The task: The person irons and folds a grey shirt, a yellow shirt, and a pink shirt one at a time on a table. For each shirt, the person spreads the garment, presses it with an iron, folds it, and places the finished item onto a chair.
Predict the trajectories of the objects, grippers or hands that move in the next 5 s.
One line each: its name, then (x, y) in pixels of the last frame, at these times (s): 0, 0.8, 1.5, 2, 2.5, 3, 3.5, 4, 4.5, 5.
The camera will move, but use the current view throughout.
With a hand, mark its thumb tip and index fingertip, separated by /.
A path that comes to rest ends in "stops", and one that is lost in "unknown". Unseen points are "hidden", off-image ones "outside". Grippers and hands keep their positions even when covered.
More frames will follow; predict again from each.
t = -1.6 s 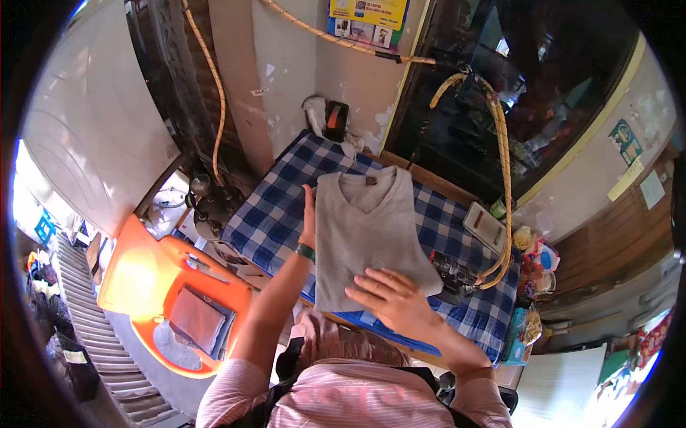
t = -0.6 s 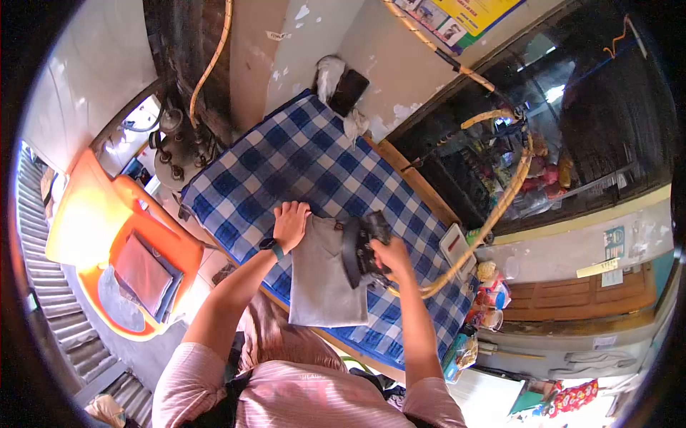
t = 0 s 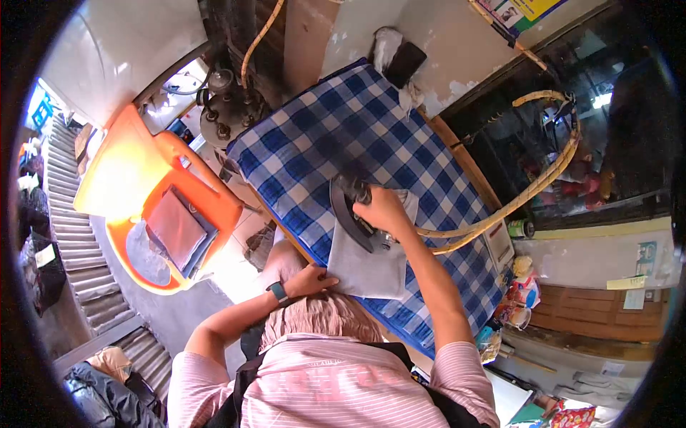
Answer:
grey V-neck shirt: (370, 251) (348, 288) (101, 269) (101, 224) (122, 221) (134, 215) (188, 244) stops
black steam iron: (354, 211) (451, 280) (448, 290) stops
yellow T-shirt: hidden hidden hidden hidden hidden hidden (392, 422) outside outside outside
left hand: (336, 281)/(323, 280) (342, 267)/(332, 262) (172, 268)/(181, 251) (152, 248)/(148, 241) (175, 255)/(177, 258) (186, 259)/(190, 262) (222, 275)/(222, 281) outside outside outside
right hand: (356, 206)/(366, 196) (430, 271)/(448, 270) (208, 243)/(214, 220) (164, 216)/(166, 206) (199, 223)/(205, 224) (203, 232)/(214, 220) (310, 301)/(316, 298) (399, 405)/(403, 409) outside outside

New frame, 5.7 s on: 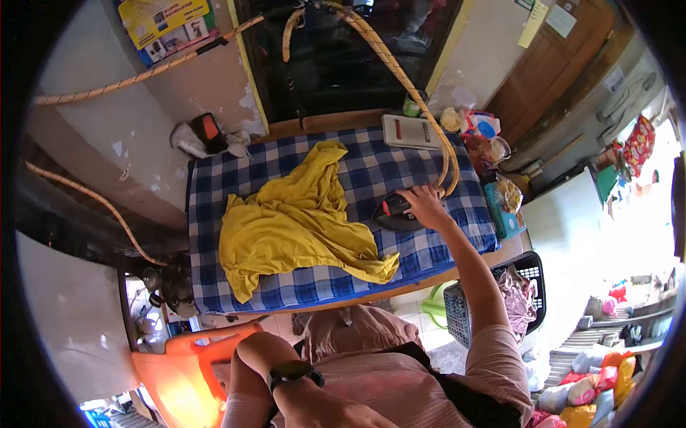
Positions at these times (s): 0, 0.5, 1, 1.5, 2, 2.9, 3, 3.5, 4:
black steam iron: (401, 212) (438, 186) stops
yellow T-shirt: (297, 227) (292, 232) (344, 240) (363, 222) (424, 241) (441, 263) (433, 255) (427, 273) (525, 287)
left hand: outside outside (291, 237)/(276, 233) (321, 281)/(311, 255) (326, 203)/(323, 196) (364, 300)/(372, 289) (389, 318)/(395, 313) (284, 180)/(287, 167) (335, 241)/(342, 217)
right hand: (407, 209)/(399, 188) (362, 250)/(364, 244) (399, 224)/(403, 216) (314, 267)/(319, 274) (473, 226)/(470, 241) (390, 235)/(385, 223) (374, 241)/(368, 228) (461, 226)/(454, 204) (507, 225)/(496, 205)

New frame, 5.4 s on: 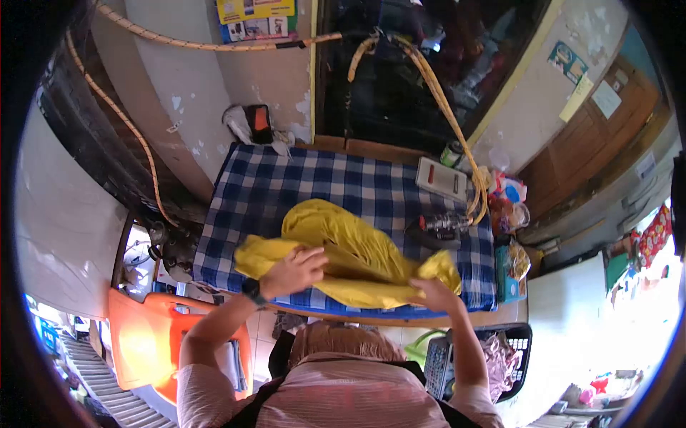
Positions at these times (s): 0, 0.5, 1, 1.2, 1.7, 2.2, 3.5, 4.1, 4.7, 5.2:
black steam iron: (437, 230) (434, 230) (431, 230) (435, 233) (441, 227) (441, 227) (441, 227) (441, 227) (435, 216) (387, 268)
yellow T-shirt: (345, 257) (436, 217) (318, 225) (317, 230) (316, 228) (326, 229) (311, 199) (322, 231) stops
left hand: (320, 277)/(315, 270) (351, 262)/(335, 227) (226, 236)/(227, 239) (237, 252)/(239, 262) (233, 259)/(234, 263) (175, 224)/(180, 215) (188, 219)/(198, 223) (225, 281)/(219, 283) (340, 299)/(341, 280) (294, 291)/(296, 273)
right hand: (407, 299)/(410, 280) (494, 71)/(488, 45) (438, 226)/(434, 200) (450, 229)/(444, 210) (426, 243)/(420, 243) (506, 232)/(500, 220) (449, 235)/(448, 234) (422, 280)/(426, 278) (445, 224)/(442, 210) (412, 258)/(407, 242)

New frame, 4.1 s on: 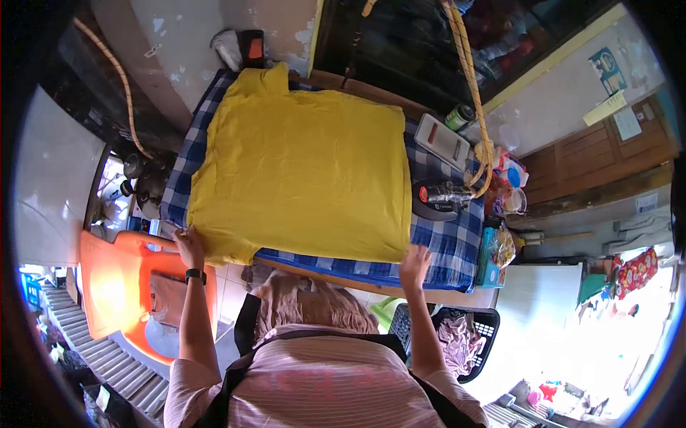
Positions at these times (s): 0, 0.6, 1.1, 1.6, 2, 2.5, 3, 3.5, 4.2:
black steam iron: (439, 199) (436, 188) (376, 236) (334, 250) (241, 226) (162, 196) (196, 133) (215, 195) (364, 202)
yellow T-shirt: (304, 173) (299, 174) (299, 174) (299, 174) (279, 167) (236, 144) (254, 155) (279, 156) (280, 164)
left hand: (191, 222)/(186, 224) (311, 255)/(315, 234) (262, 240)/(266, 220) (223, 226)/(212, 211) (187, 194)/(180, 199) (188, 156)/(188, 151) (208, 118)/(205, 119) (209, 118)/(204, 117) (187, 197)/(182, 204)
right hand: (403, 248)/(407, 245) (440, 192)/(439, 176) (397, 222)/(395, 203) (363, 238)/(361, 218) (284, 236)/(283, 210) (185, 221)/(183, 198) (212, 144)/(219, 131) (221, 214)/(228, 187) (364, 201)/(375, 186)

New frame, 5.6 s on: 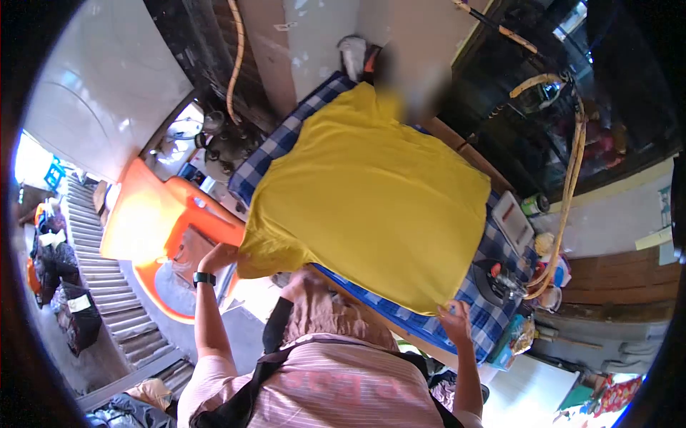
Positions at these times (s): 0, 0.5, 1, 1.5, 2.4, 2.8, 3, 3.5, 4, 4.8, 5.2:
black steam iron: (497, 282) (497, 282) (497, 282) (497, 282) (497, 282) (497, 282) (497, 282) (497, 282) (488, 276) (470, 230) (404, 196)
yellow T-shirt: (370, 201) (385, 174) (380, 197) (364, 198) (375, 202) (384, 210) stops
left hand: (245, 251)/(244, 247) (290, 148)/(283, 152) (268, 166)/(260, 160) (287, 196)/(285, 176) (305, 179)/(308, 159) (329, 126)/(321, 113) (337, 114)/(329, 111) (342, 111)/(342, 102) (388, 248)/(403, 233) (394, 146)/(395, 138) (388, 134)/(386, 126)
right hand: (437, 318)/(440, 306) (473, 247)/(480, 245) (461, 283)/(460, 273) (354, 201)/(363, 195) (400, 262)/(407, 245) (481, 218)/(491, 215) (485, 200)/(491, 204) (495, 222)/(511, 222) (502, 279)/(507, 257) (483, 211)/(484, 223) (413, 177)/(424, 179)

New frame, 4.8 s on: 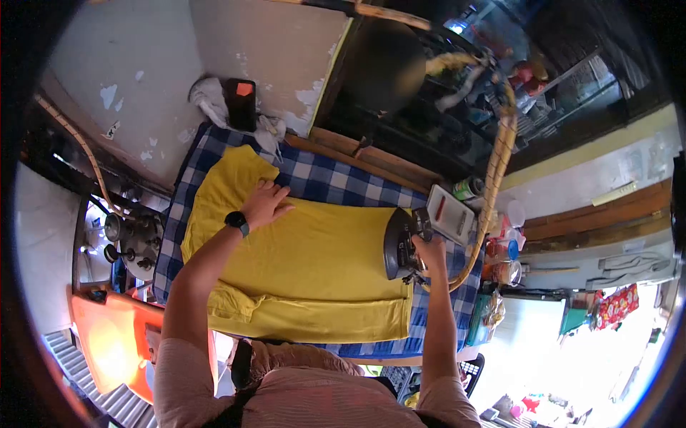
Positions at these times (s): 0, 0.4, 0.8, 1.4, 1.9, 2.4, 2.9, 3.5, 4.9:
black steam iron: (404, 243) (320, 239) (307, 226) (202, 229) (354, 256) (244, 318) (256, 338) (438, 301) (448, 291)
yellow T-shirt: (305, 262) (305, 262) (273, 263) (266, 263) (266, 263) (268, 264) (280, 261) (299, 270) (294, 294)
left hand: (288, 200)/(286, 190) (277, 189)/(272, 180) (195, 189)/(188, 192) (176, 238)/(172, 241) (194, 264)/(181, 252) (181, 305)/(169, 297) (175, 313)/(177, 312) (166, 292)/(156, 293) (180, 283)/(179, 280)
right hand: (411, 237)/(417, 246) (320, 238)/(333, 230) (298, 225)/(312, 203) (189, 229)/(201, 211) (352, 250)/(359, 245) (239, 315)/(244, 292) (257, 347)/(259, 317) (447, 289)/(448, 292) (414, 305)/(407, 299)

